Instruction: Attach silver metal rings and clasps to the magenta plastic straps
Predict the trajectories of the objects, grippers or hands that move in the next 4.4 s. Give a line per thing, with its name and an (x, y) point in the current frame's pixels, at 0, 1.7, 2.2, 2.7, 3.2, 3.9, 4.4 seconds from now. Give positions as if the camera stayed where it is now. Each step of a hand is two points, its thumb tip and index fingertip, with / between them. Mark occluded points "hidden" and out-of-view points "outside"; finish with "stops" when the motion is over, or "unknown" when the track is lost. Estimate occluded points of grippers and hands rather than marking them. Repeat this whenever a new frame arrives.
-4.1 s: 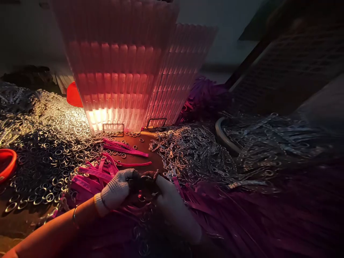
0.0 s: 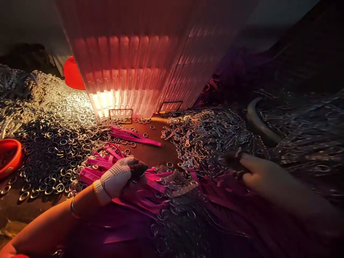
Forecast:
magenta plastic strap: hidden hidden hidden hidden (142, 160) (143, 170) (145, 174)

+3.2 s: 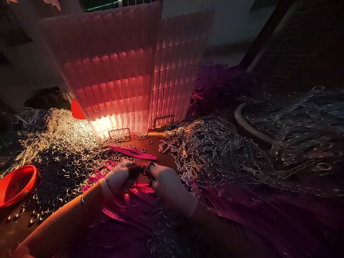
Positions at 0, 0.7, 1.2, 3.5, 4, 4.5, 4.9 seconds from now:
magenta plastic strap: (137, 174) (139, 185) (142, 188) hidden hidden hidden hidden
magenta plastic strap: hidden hidden hidden (125, 155) (125, 155) (124, 166) (123, 177)
left hand: (143, 166)/(138, 172) (143, 179)/(141, 183) (142, 183)/(147, 188) (136, 195)/(144, 173) (144, 188)/(148, 185) unknown
right hand: (155, 177)/(149, 176) (153, 180)/(149, 178) (157, 186)/(155, 183) (156, 195)/(149, 193) (159, 199)/(161, 199) (175, 180)/(168, 181) (160, 176)/(152, 173)

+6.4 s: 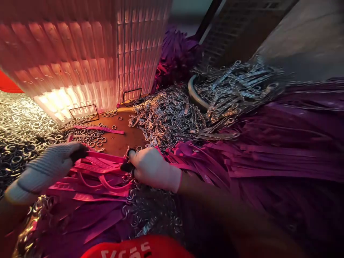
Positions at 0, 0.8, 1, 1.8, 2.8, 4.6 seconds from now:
magenta plastic strap: (99, 129) (99, 129) (99, 129) (99, 129) (99, 129) (96, 162)
silver metal clasp with ring: hidden hidden (137, 168) (123, 162) (130, 158) (105, 144)
left hand: (83, 156)/(91, 151) (111, 164)/(119, 154) (117, 172)/(120, 146) (116, 161)/(119, 164) (105, 155)/(111, 155) (97, 139)/(97, 144)

